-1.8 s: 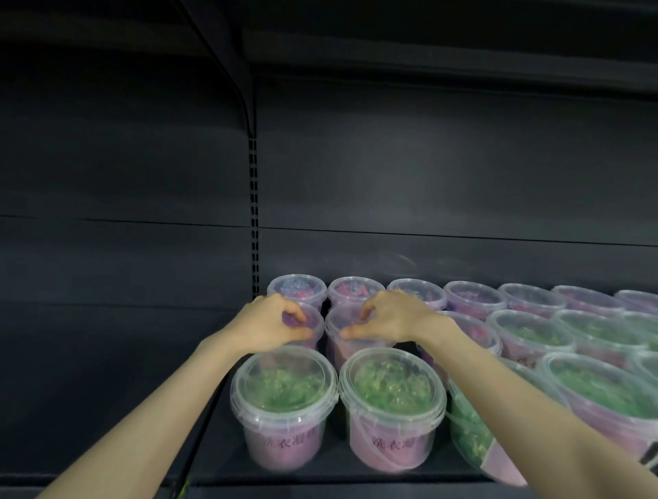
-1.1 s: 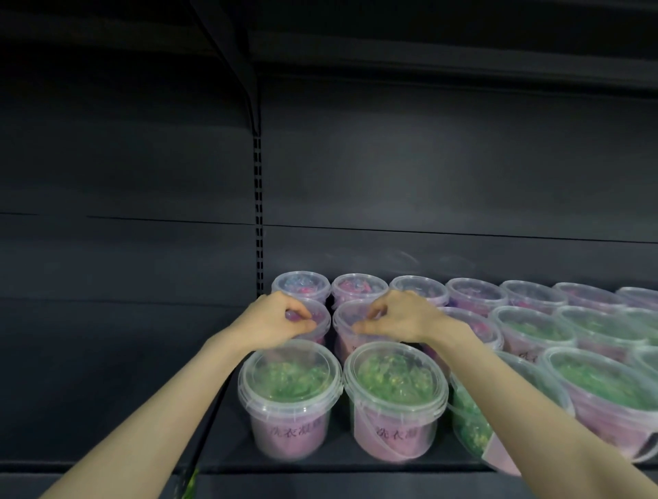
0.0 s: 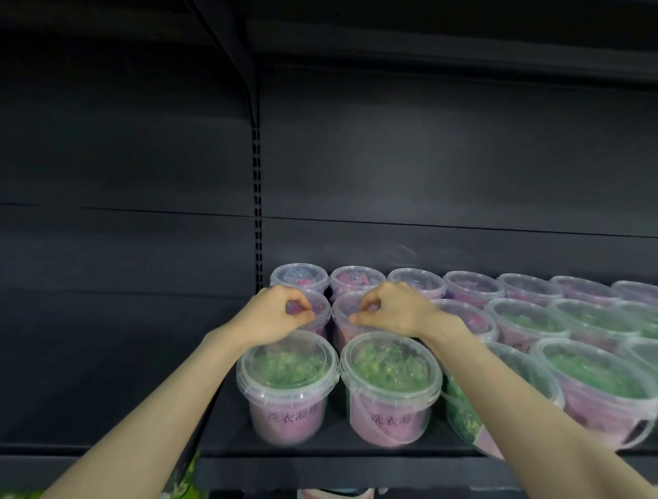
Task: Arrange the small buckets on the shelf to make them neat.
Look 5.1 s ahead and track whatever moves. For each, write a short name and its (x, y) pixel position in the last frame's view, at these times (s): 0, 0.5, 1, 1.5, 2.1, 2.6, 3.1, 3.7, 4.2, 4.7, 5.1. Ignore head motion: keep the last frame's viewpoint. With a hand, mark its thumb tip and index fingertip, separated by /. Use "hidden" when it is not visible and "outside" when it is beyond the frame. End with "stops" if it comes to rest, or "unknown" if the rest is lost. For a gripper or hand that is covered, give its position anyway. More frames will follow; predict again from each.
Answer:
small bucket of green pods: (391, 388) (381, 385) (382, 386) (380, 383) (378, 384) (379, 384) (378, 386) (387, 383) stops
small bucket of green pods: (491, 403) (491, 403) (491, 403) (491, 403) (491, 403) (491, 403) (491, 403) (491, 403) (491, 403) (506, 402) (479, 392)
small bucket of green pods: (596, 389) (596, 389) (596, 389) (596, 389) (596, 389) (596, 389) (596, 389) (596, 389) (596, 389) (579, 393) (564, 392)
left hand: (318, 312)/(316, 312) (323, 405)/(311, 377) (308, 413)/(304, 379) (304, 403)/(302, 370) (296, 409)/(293, 367) (289, 415)/(293, 376) (296, 412)/(292, 373) (486, 441)/(462, 397) outside (588, 394)/(546, 364) (544, 414)/(525, 369)
right hand: (349, 316)/(359, 318) (374, 397)/(373, 360) (373, 400)/(375, 360) (370, 394)/(371, 356) (376, 397)/(370, 358) (380, 396)/(385, 369) (381, 396)/(387, 372) (587, 418)/(567, 402) outside (630, 388)/(604, 363) (606, 419)/(578, 376)

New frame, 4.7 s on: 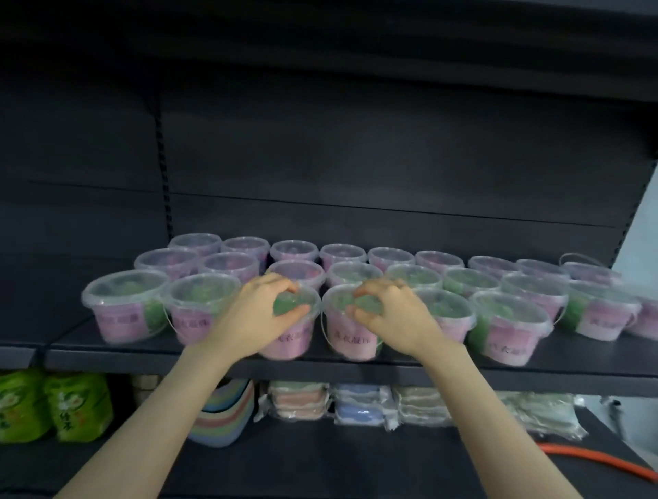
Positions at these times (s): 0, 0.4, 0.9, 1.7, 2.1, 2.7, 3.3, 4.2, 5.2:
small bucket of green pods: (288, 322) (284, 320) (281, 319) (280, 316) stops
left hand: (308, 304)/(299, 288) (297, 325)/(299, 297) (300, 320)/(290, 305) (291, 320)/(292, 300) (307, 265)/(304, 266) (307, 271)/(286, 267) (304, 270)/(295, 264) (302, 270)/(297, 261) (304, 254)/(295, 259)
right hand: (350, 305)/(353, 293) (343, 330)/(344, 305) (330, 317)/(343, 302) (338, 317)/(338, 300) (346, 269)/(349, 267) (323, 265)/(340, 273) (326, 272)/(332, 268) (326, 270)/(332, 270) (332, 257)/(337, 266)

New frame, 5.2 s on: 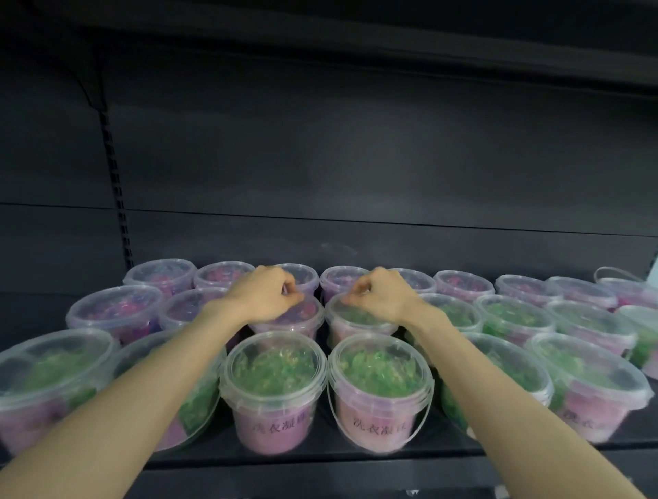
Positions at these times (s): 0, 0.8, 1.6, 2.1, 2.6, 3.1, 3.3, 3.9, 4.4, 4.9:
small bucket of green pods: (497, 383) (497, 383) (497, 383) (497, 383) (489, 385) (469, 389) (471, 391) (466, 385) (461, 385) (479, 392)
small bucket of green pods: (586, 386) (586, 386) (586, 386) (586, 386) (590, 392) (565, 392) (560, 391) (553, 384) (547, 384) (545, 382)
left hand: (304, 292)/(293, 299) (312, 285)/(305, 278) (309, 283)/(303, 282) (436, 258)/(428, 267) (583, 432)/(544, 386) (521, 441)/(522, 395) (525, 430)/(513, 380) (513, 437)/(513, 389) (514, 440)/(514, 392) (553, 375)/(525, 355)
right hand: (343, 295)/(348, 306) (338, 289)/(351, 285) (335, 283)/(350, 284) (485, 270)/(484, 272) (641, 420)/(619, 381) (601, 427)/(604, 386) (600, 426)/(604, 388) (600, 415)/(602, 380) (597, 409)/(595, 376) (608, 374)/(592, 348)

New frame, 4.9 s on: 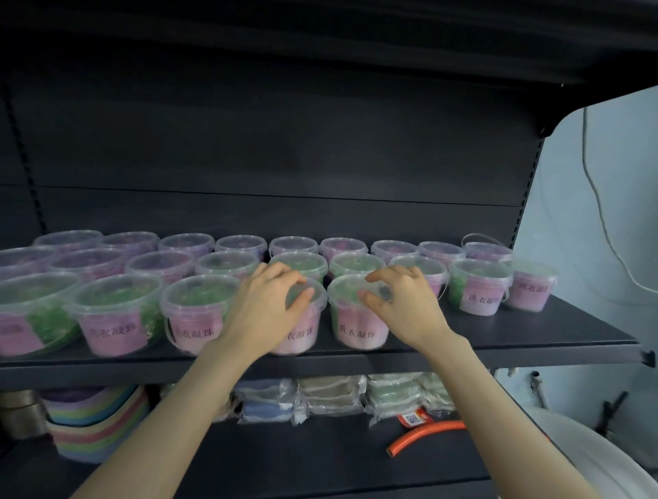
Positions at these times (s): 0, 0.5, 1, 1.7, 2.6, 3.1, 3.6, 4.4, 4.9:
small bucket of green pods: (292, 314) (279, 325) stops
small bucket of green pods: (361, 311) (365, 324) stops
left hand: (309, 286)/(304, 277) (322, 264)/(310, 254) (313, 269)/(303, 262) (306, 268)/(304, 264) (306, 239)/(302, 241) (310, 247)/(303, 245) (310, 248)/(307, 243) (314, 247)/(301, 238) (310, 241)/(298, 239)
right hand: (362, 288)/(366, 274) (345, 257)/(349, 251) (338, 262)/(354, 272) (336, 260)/(354, 275) (343, 240)/(342, 242) (325, 242)/(335, 245) (326, 243)/(336, 245) (330, 246)/(335, 241) (329, 238)/(334, 238)

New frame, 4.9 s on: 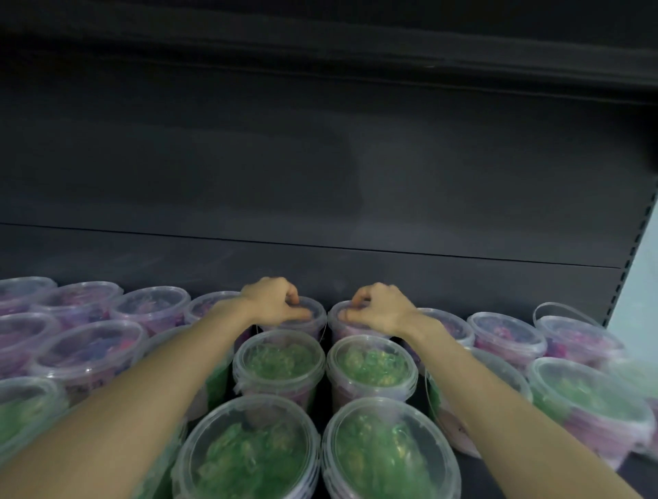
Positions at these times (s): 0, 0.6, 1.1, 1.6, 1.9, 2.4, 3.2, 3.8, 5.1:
small bucket of green pods: (248, 456) (248, 456) (248, 456) (274, 445) (273, 444) (269, 444) (245, 460) stops
small bucket of green pods: (391, 458) (391, 458) (391, 458) (383, 442) (384, 452) (380, 465) outside stops
small bucket of green pods: (479, 396) (479, 396) (479, 396) (479, 396) (479, 396) (479, 396) (479, 396) (479, 396) (464, 396)
small bucket of green pods: (590, 406) (590, 406) (590, 406) (590, 406) (590, 406) (590, 406) (590, 406) (590, 406) (556, 406)
left hand: (313, 313)/(298, 305) (303, 373)/(289, 366) (305, 380)/(302, 377) outside/(278, 475) outside/(276, 472) outside/(269, 460) outside outside (494, 440)/(492, 385)
right hand: (341, 311)/(348, 308) (347, 376)/(369, 384) (351, 398)/(352, 379) outside/(359, 453) outside/(362, 459) outside/(357, 455) outside outside (571, 440)/(577, 393)

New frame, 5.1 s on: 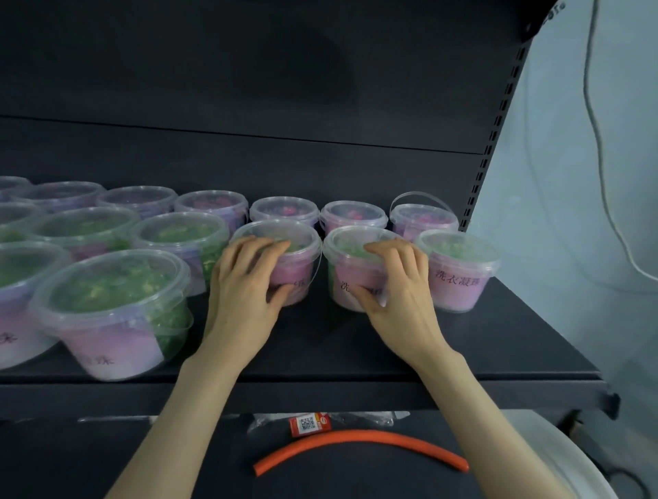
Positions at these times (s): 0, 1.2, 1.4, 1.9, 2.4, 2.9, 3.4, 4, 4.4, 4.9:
left hand: (285, 291)/(283, 243) (290, 281)/(281, 248) (295, 256)/(284, 233) (316, 192)/(306, 179) (307, 215)/(300, 207) (303, 215)/(315, 204) (308, 212)/(313, 205) (317, 211)/(310, 207) (317, 212)/(312, 215) (289, 265)/(301, 228)
right hand: (354, 289)/(366, 249) (354, 284)/(362, 252) (356, 271)/(363, 242) (351, 185)/(353, 181) (339, 212)/(343, 204) (338, 211)/(338, 209) (338, 211)/(340, 210) (339, 212)/(338, 213) (358, 212)/(356, 220) (355, 282)/(346, 244)

